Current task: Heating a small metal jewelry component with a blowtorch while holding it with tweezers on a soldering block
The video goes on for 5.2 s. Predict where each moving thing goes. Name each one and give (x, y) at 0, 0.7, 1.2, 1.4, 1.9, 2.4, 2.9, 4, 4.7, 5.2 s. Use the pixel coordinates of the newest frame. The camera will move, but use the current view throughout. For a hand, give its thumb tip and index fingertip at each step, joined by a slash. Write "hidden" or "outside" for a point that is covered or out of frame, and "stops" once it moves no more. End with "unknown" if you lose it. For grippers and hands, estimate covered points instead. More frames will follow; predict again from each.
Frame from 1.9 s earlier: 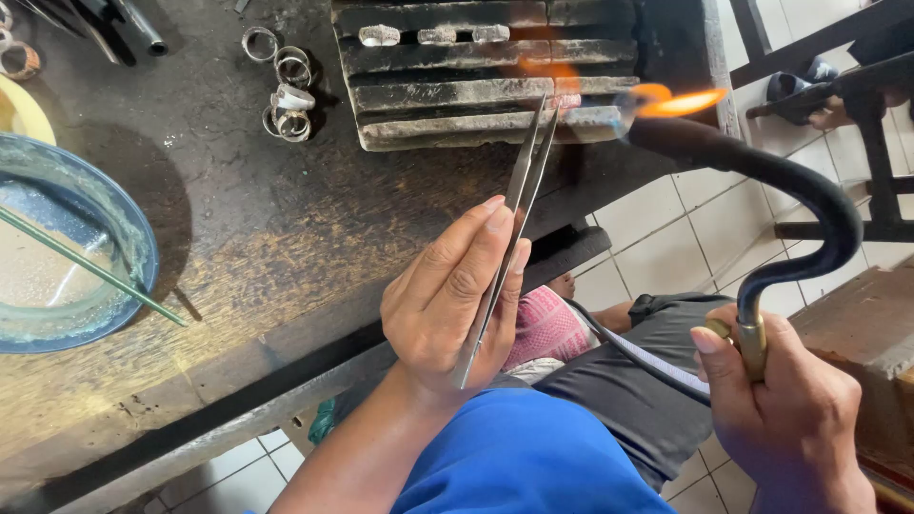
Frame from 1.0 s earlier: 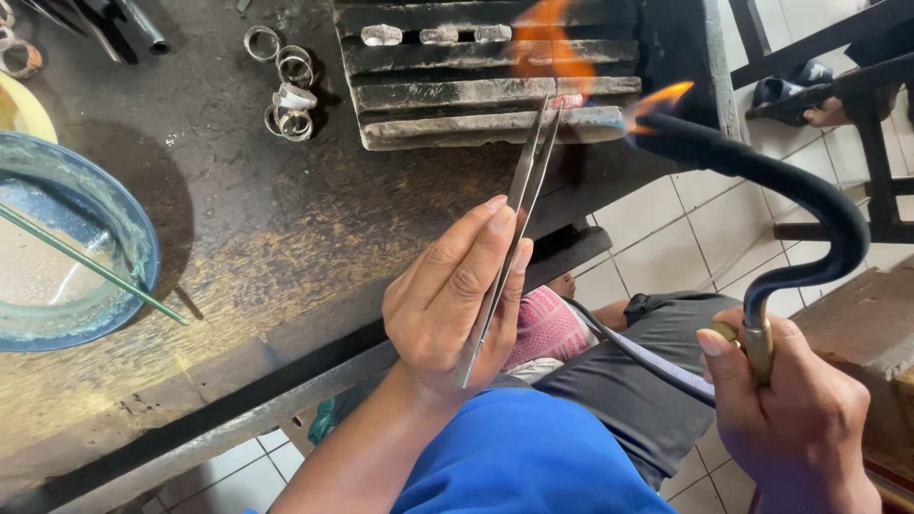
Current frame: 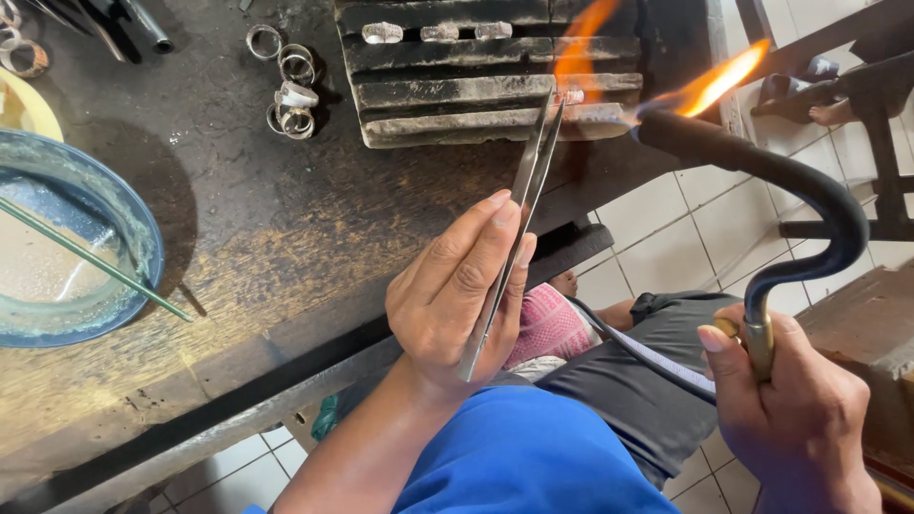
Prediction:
long metal tweezers: (514, 234) (516, 233) (518, 235) (517, 235) (505, 240) (504, 245) (471, 236) (499, 236) stops
curved-neck gas blowtorch with hose: (848, 226) (852, 226) (848, 224) (857, 220) (857, 218) (905, 278) outside (852, 204) (859, 202) (864, 202)
left hand: (526, 241)/(513, 213) (529, 242)/(520, 217) (530, 239)/(524, 217) (529, 239)/(518, 216) (515, 247)/(504, 216) (520, 245)/(502, 222) (481, 251)/(468, 204) (514, 247)/(495, 215) (515, 247)/(501, 212) (517, 249)/(504, 217)
right hand: (719, 333)/(735, 318) (719, 331)/(734, 317) (721, 331)/(735, 319) (720, 328)/(735, 314) (714, 330)/(726, 319) (742, 324)/(744, 314) (729, 330)/(730, 318) (704, 326)/(710, 315) stops

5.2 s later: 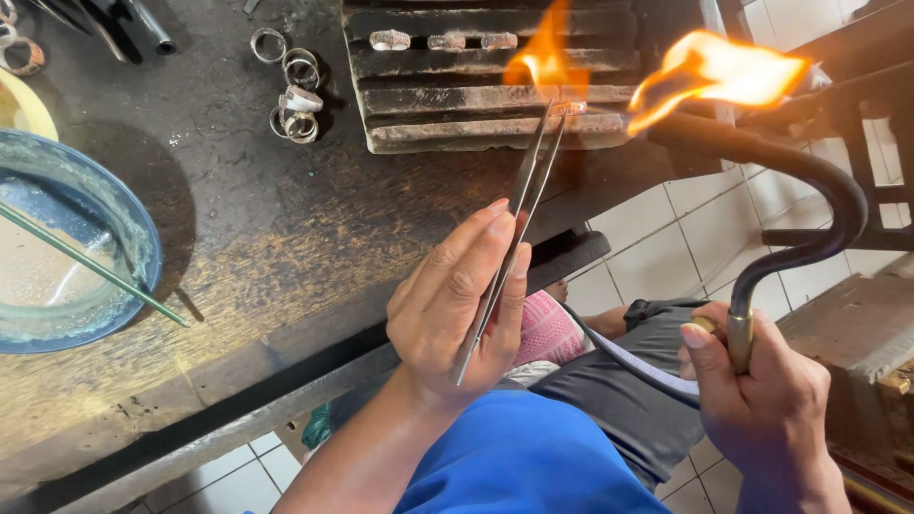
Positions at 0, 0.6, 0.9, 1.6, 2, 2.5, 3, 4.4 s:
long metal tweezers: (510, 243) (513, 240) (513, 239) (507, 239) (496, 235) stops
curved-neck gas blowtorch with hose: (848, 214) (848, 217) (850, 217) (890, 293) (871, 226) (909, 272) (888, 236) (880, 254)
left hand: (521, 256)/(508, 226) (525, 250)/(514, 219) (523, 250)/(509, 217) (518, 251)/(504, 220) (506, 249)/(491, 214) (504, 245)/(491, 210) stops
right hand: (700, 329)/(705, 322) (700, 329)/(706, 323) (702, 329)/(710, 322) (753, 319)/(757, 316) (728, 332)/(739, 317) (758, 329)/(764, 315) (742, 337)/(760, 319) (741, 344)/(758, 321)

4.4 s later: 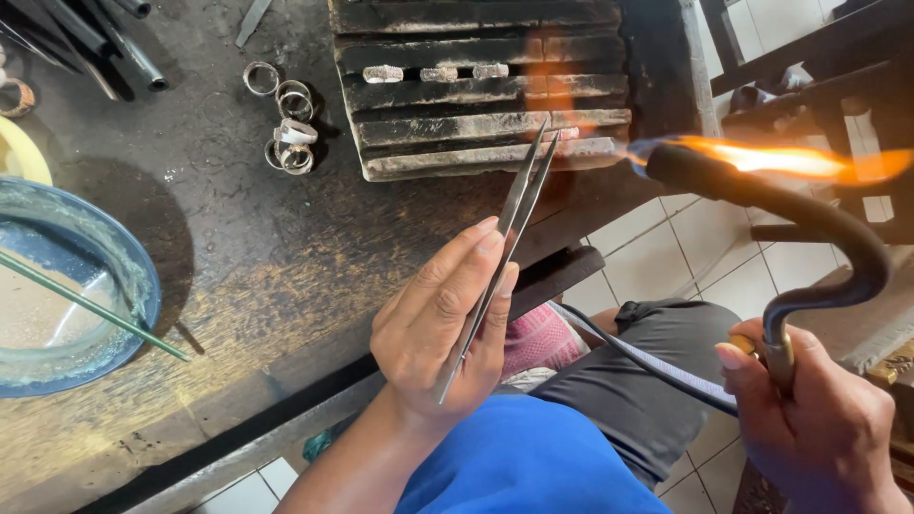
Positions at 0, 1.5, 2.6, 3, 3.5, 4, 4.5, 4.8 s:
curved-neck gas blowtorch with hose: (870, 266) (861, 256) (853, 262) (850, 262) (849, 262) (849, 260) (853, 256) (856, 256)

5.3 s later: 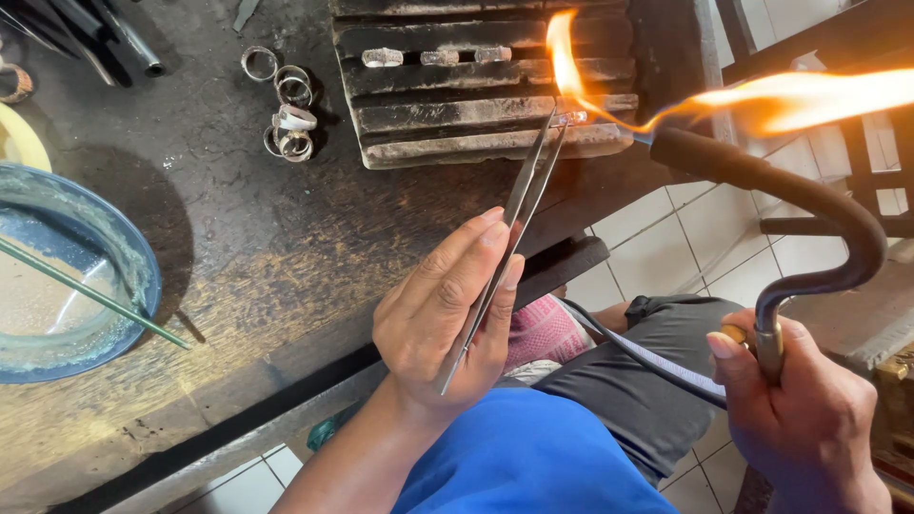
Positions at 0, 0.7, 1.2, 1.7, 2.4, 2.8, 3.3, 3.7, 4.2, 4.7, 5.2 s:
curved-neck gas blowtorch with hose: (867, 247) (872, 246) (865, 243) outside (844, 249) (844, 246) (842, 245) (908, 295) (829, 245) (878, 249) (863, 251)
right hand: (727, 338)/(743, 316) (728, 335)/(739, 321) (727, 340)/(741, 319) (748, 332)/(754, 333) (727, 345)/(740, 322) (726, 346)/(738, 323) (725, 343)/(737, 319) (754, 328)/(761, 322) (728, 345)/(747, 321) (769, 343)/(785, 322) (758, 342)/(770, 325)

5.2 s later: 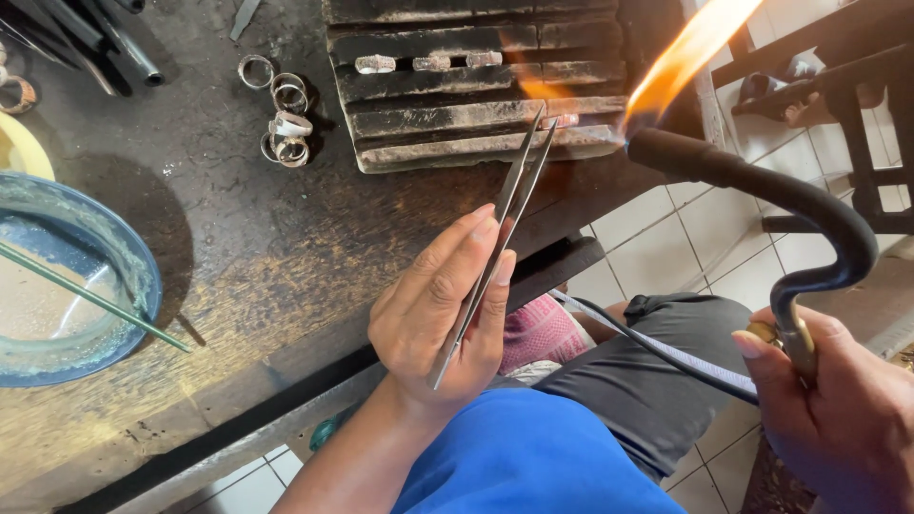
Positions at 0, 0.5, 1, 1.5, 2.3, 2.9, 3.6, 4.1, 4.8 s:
curved-neck gas blowtorch with hose: (857, 247) (857, 247) (850, 246) (855, 245) (853, 243) (838, 252) (843, 247) (844, 248) (912, 285)
right hand: (754, 338)/(766, 321) (756, 335)/(765, 320) (751, 339)/(761, 324) (751, 341)/(760, 323) (750, 340)/(762, 320) (739, 346)/(758, 317) (739, 340)/(758, 314) (740, 341)/(757, 317) (789, 336)/(799, 327)

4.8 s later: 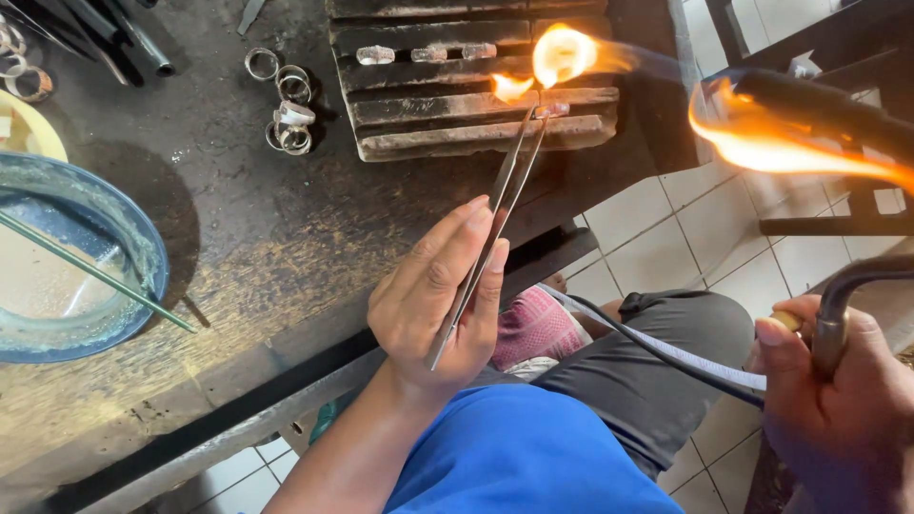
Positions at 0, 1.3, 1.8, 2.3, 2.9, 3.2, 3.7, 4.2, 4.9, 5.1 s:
curved-neck gas blowtorch with hose: (893, 266) (814, 237) (818, 236) (824, 235) (821, 233) (819, 233) (822, 233) (819, 232) (857, 224) (820, 233)
right hand: (777, 319)/(786, 310) (725, 336)/(745, 309) (725, 333)/(743, 309) (727, 331)/(746, 309) (724, 334)/(744, 311) (723, 334)/(744, 313) (725, 333)/(746, 311) (734, 331)/(754, 311) (748, 330)/(758, 318) (738, 336)/(758, 313)

